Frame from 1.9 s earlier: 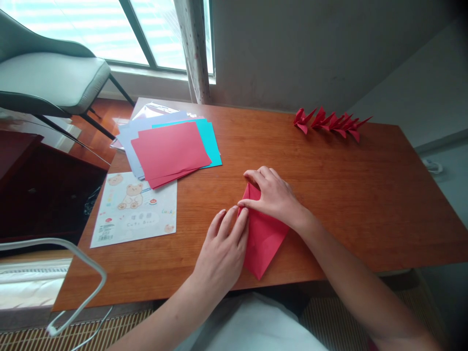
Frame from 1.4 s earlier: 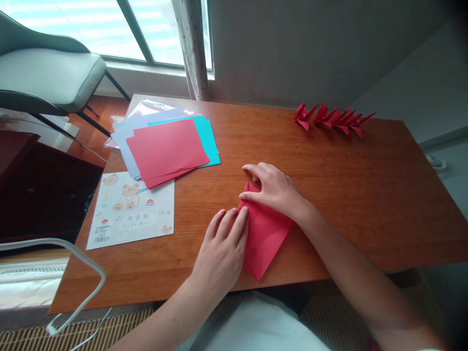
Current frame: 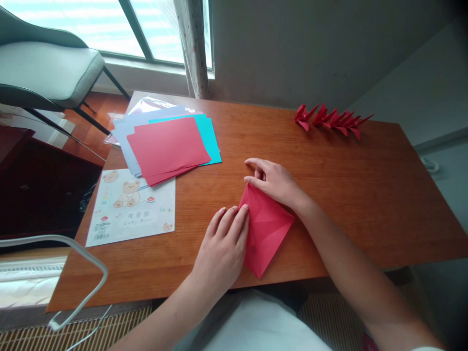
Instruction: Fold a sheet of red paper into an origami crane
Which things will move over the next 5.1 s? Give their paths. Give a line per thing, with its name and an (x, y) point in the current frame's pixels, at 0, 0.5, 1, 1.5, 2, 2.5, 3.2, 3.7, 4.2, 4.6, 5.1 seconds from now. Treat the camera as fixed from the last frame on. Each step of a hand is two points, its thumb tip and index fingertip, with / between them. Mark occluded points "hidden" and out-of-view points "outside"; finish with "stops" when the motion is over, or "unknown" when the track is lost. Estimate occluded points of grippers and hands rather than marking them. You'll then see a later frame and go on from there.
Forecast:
creased red paper sheet: (255, 222) (255, 222) (255, 224) (255, 224) (255, 224) (255, 224) (252, 229) (249, 231) (250, 228) (244, 231) (243, 232)
left hand: (242, 239)/(250, 215) (244, 239)/(253, 216) (244, 238)/(251, 218) (245, 238)/(252, 220) (245, 239)/(252, 220) (245, 239)/(252, 219) (233, 232)/(244, 219) (227, 212)/(223, 189) (234, 219)/(238, 206) (234, 218)/(236, 202) (235, 219)/(235, 204)
right hand: (247, 178)/(245, 165) (246, 182)/(244, 167) (239, 198)/(242, 172) (237, 207)/(240, 173) (244, 187)/(243, 169) (247, 177)/(243, 162) (250, 189)/(245, 189) (263, 204)/(263, 204) (267, 209)/(269, 211) (270, 231)/(257, 221) (268, 236)/(249, 230)

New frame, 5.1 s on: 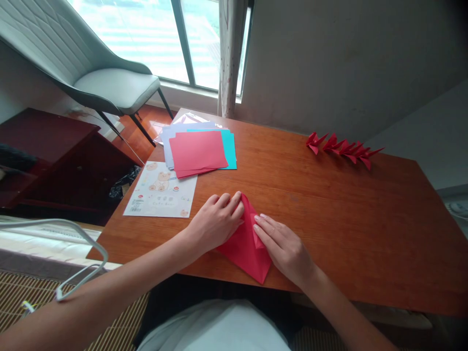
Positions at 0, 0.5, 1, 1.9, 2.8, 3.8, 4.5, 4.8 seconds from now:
left hand: (241, 218)/(242, 206) (240, 217)/(242, 206) (241, 218)/(241, 205) (244, 230)/(250, 210) (248, 234)/(249, 207) (246, 235)/(250, 218) stops
right hand: (268, 240)/(252, 228) (263, 241)/(248, 234) (261, 241)/(250, 236) (260, 241)/(249, 236) (261, 242)/(248, 236) (260, 253)/(250, 234) (245, 194)/(246, 197) (244, 192)/(246, 195)

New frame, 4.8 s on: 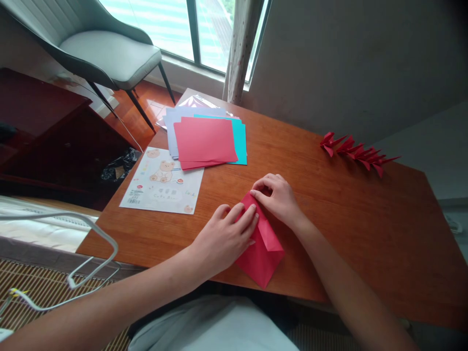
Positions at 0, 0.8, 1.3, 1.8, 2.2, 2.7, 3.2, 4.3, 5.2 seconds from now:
left hand: (256, 237)/(258, 217) (255, 237)/(258, 217) (255, 237)/(258, 217) (255, 236)/(258, 217) (254, 236)/(258, 217) (254, 236)/(258, 217) (254, 236)/(258, 215) (253, 234)/(257, 219) (234, 218)/(229, 203)
right hand: (252, 190)/(254, 193) (253, 188)/(254, 191) (255, 192)/(258, 194) (262, 215)/(266, 209) (261, 206)/(266, 207) (251, 190)/(257, 192) (254, 195)/(261, 196) (252, 192)/(261, 193) (277, 226)/(275, 211)

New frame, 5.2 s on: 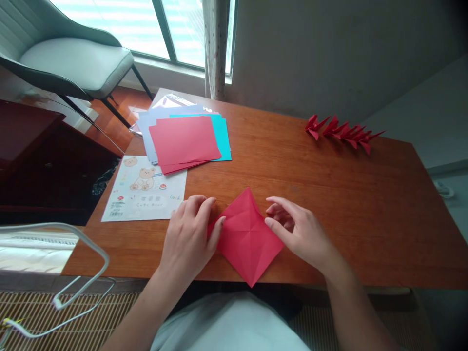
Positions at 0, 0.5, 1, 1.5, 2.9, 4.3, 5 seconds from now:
creased red paper sheet: (249, 231) (251, 228) (253, 222) stops
left hand: (222, 217)/(216, 203) (231, 221)/(230, 196) (233, 211)/(237, 184) (241, 216)/(234, 193) (233, 231)/(241, 203) (241, 240)/(253, 214) (242, 242)/(253, 215)
right hand: (267, 218)/(265, 204) (273, 210)/(269, 202) (263, 211)/(251, 198) (251, 211)/(246, 193) (251, 215)/(241, 199) (258, 208)/(246, 192) (258, 208)/(246, 192)

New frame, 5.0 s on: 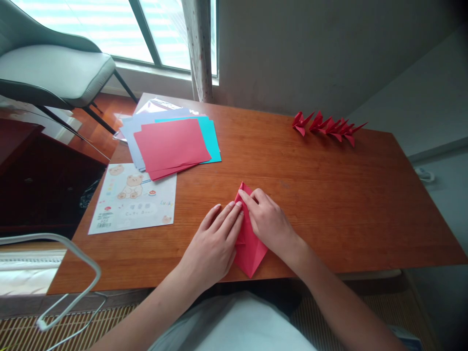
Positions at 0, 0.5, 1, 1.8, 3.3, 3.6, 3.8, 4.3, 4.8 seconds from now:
right hand: (251, 208)/(238, 192) (250, 206)/(239, 190) (247, 203)/(240, 184) (246, 202)/(240, 183) (237, 191)/(230, 173) (240, 181)/(232, 163) (236, 188)/(228, 167) (234, 196)/(216, 171) (241, 175)/(235, 156)

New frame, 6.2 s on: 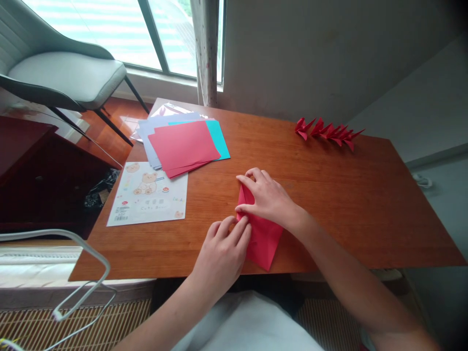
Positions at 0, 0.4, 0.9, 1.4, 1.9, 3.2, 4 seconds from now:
creased red paper sheet: (254, 222) (253, 222) (251, 222) (261, 223) (259, 221) (252, 208) (258, 211)
left hand: (243, 242)/(252, 226) (242, 242)/(252, 227) (230, 219)/(232, 203) (233, 210)/(229, 197) (235, 216)/(232, 197) (237, 223)/(235, 191) (236, 221)/(238, 193)
right hand: (239, 207)/(237, 180) (239, 192)/(237, 175) (277, 182)/(273, 180) (277, 213)/(274, 200) (280, 208)/(276, 201) (260, 203)/(267, 180) (278, 233)/(273, 190)

